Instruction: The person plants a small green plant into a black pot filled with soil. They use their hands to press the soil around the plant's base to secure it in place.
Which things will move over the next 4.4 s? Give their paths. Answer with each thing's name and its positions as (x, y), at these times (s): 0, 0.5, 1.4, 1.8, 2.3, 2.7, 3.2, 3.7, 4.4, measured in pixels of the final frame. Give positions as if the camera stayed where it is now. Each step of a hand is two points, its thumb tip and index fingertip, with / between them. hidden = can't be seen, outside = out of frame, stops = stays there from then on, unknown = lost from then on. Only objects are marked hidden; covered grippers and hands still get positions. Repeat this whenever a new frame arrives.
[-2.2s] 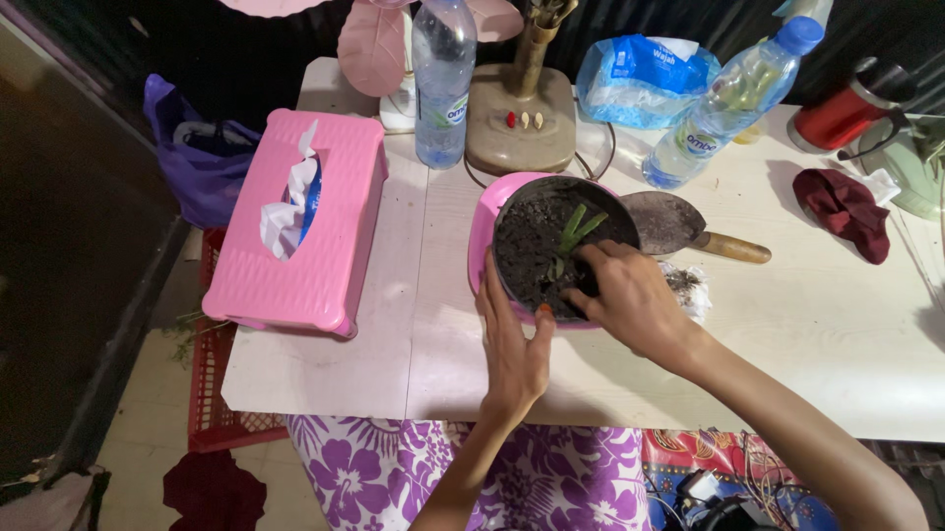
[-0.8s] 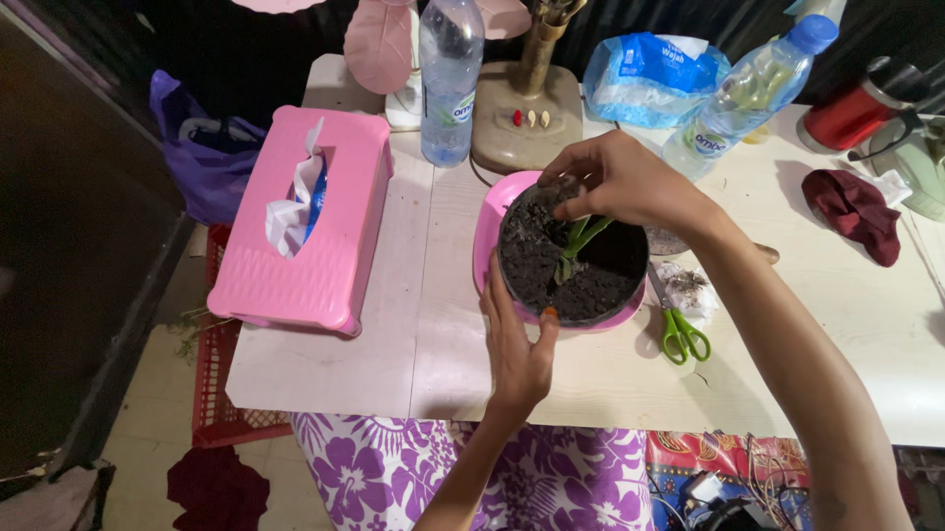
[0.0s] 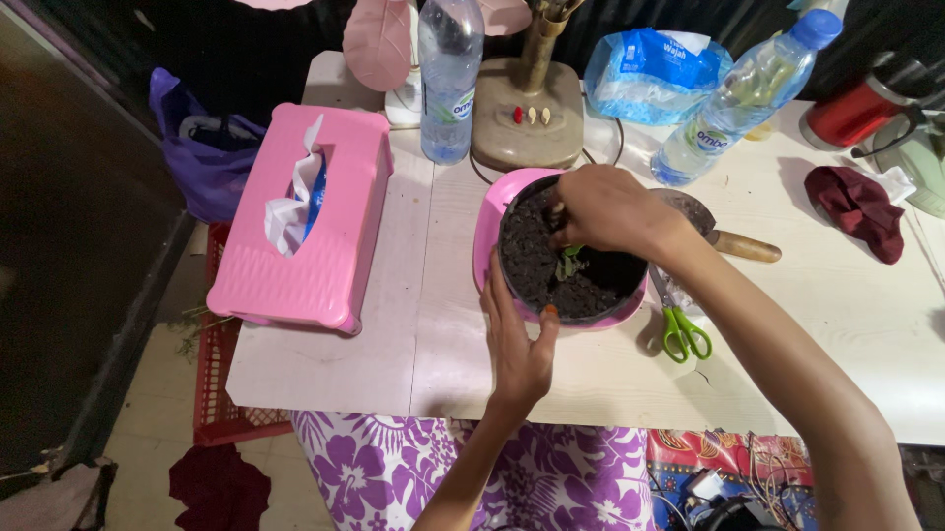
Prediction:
right hand: (559, 244)/(560, 212) (605, 192)/(595, 180) (615, 281)/(611, 262) (580, 290)/(592, 277) (612, 281)/(610, 269) (713, 179)/(711, 169) (674, 228)/(677, 222) (635, 269)/(620, 248) (591, 302)/(599, 281)

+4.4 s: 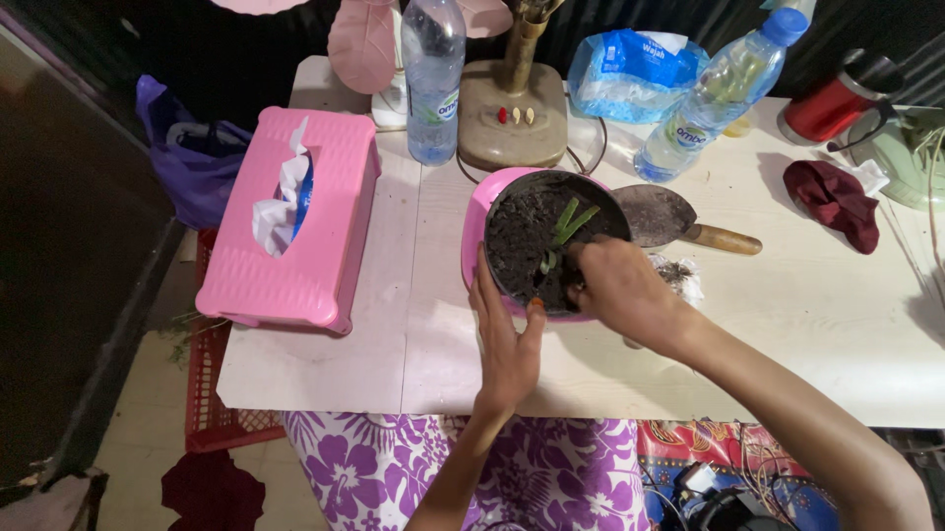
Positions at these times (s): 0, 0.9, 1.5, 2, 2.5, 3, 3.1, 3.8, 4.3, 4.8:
right hand: (574, 293)/(580, 271) (591, 171)/(584, 170) (649, 189)/(641, 179) (573, 272)/(573, 256) (585, 275)/(582, 253) (595, 258)/(589, 243) (612, 248)/(604, 228) (572, 279)/(575, 252) (604, 257)/(589, 237) (639, 219)/(624, 207)

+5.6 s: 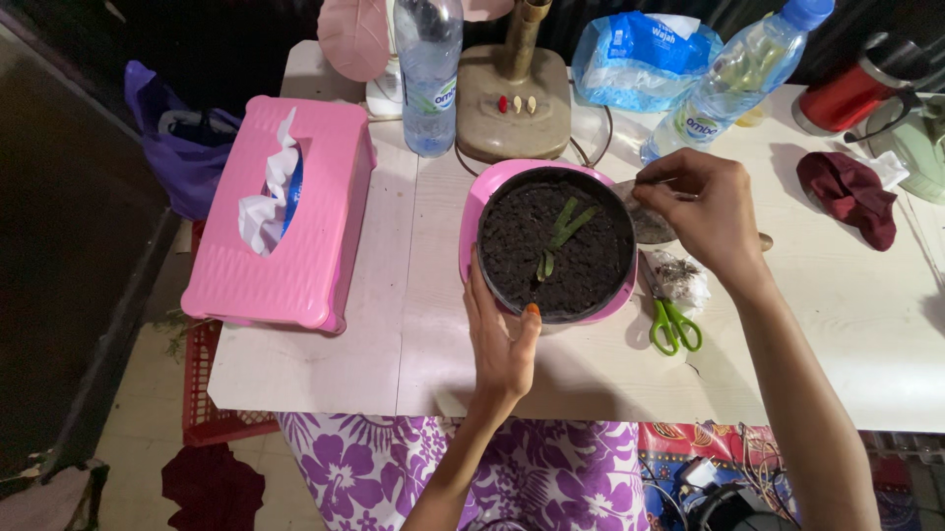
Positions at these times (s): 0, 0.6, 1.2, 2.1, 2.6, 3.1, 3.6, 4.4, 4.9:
right hand: (643, 188)/(643, 176) (632, 209)/(615, 194) (642, 199)/(633, 181) (569, 278)/(577, 228) (585, 285)/(580, 241) (593, 269)/(589, 227) (582, 259)/(594, 225) (574, 269)/(589, 218) (570, 271)/(594, 211)

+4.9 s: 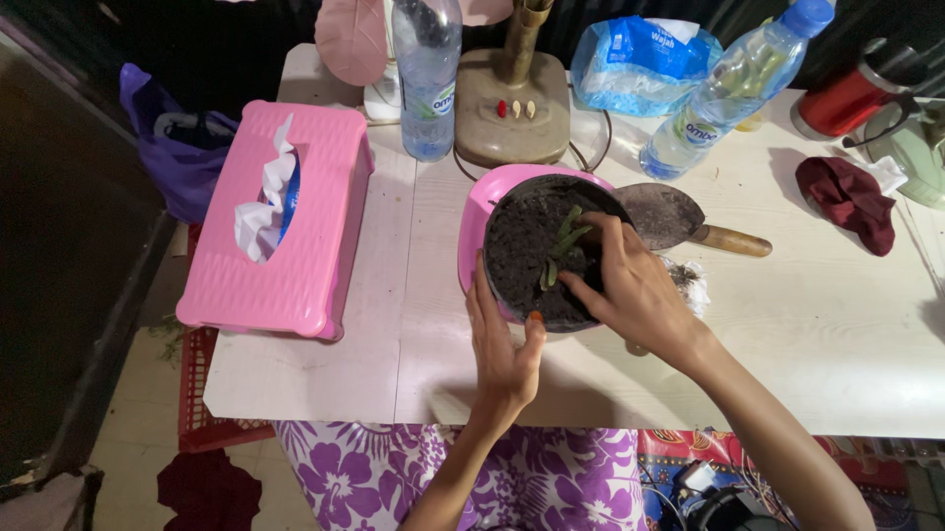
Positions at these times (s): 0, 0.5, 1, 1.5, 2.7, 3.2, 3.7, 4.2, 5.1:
right hand: (567, 277)/(591, 217) (589, 291)/(598, 224) (593, 286)/(595, 226) (641, 216)/(640, 196) (600, 279)/(608, 257) (655, 202)/(651, 190) (593, 272)/(592, 251) (549, 306)/(572, 260) (569, 305)/(566, 286)

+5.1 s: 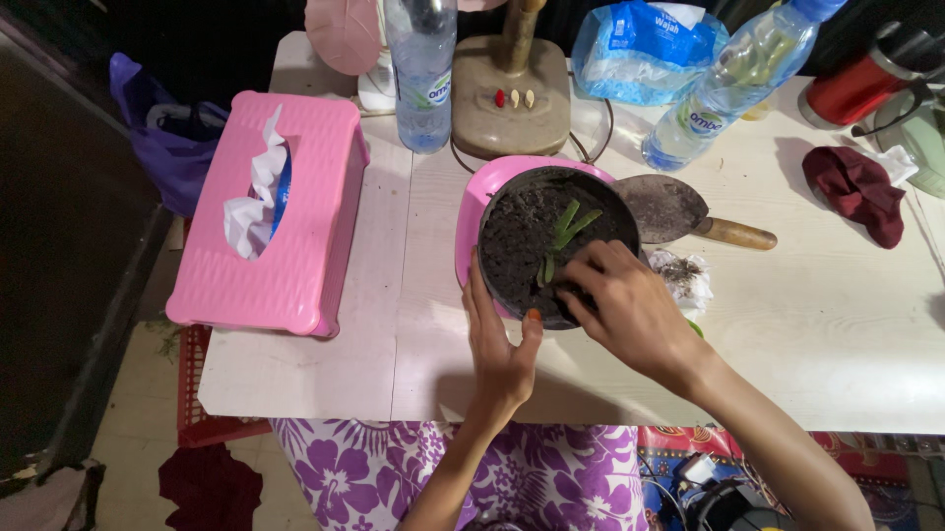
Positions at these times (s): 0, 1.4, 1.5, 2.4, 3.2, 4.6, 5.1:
right hand: (568, 302)/(565, 282) (658, 214)/(655, 206) (652, 217)/(646, 207) (555, 307)/(570, 271) (565, 304)/(572, 269) (565, 286)/(567, 267) (647, 212)/(646, 199)

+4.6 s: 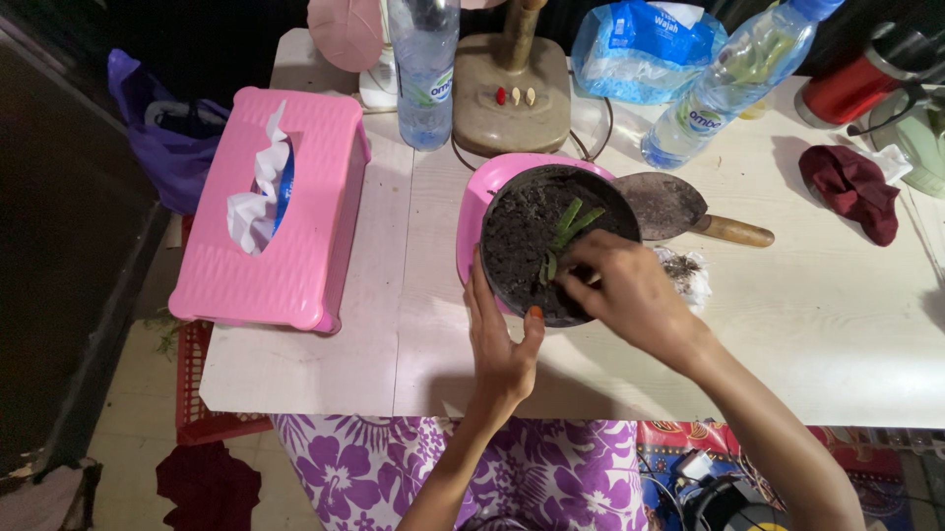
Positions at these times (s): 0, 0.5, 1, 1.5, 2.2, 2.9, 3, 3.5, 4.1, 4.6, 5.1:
right hand: (566, 281)/(568, 262) (648, 207)/(646, 195) (639, 219)/(634, 202) (599, 269)/(614, 227) (567, 301)/(583, 261) (579, 286)/(577, 257) (589, 267)/(588, 246) (608, 224)/(610, 206) (578, 273)/(574, 254) (568, 281)/(571, 251) (573, 280)/(572, 258)

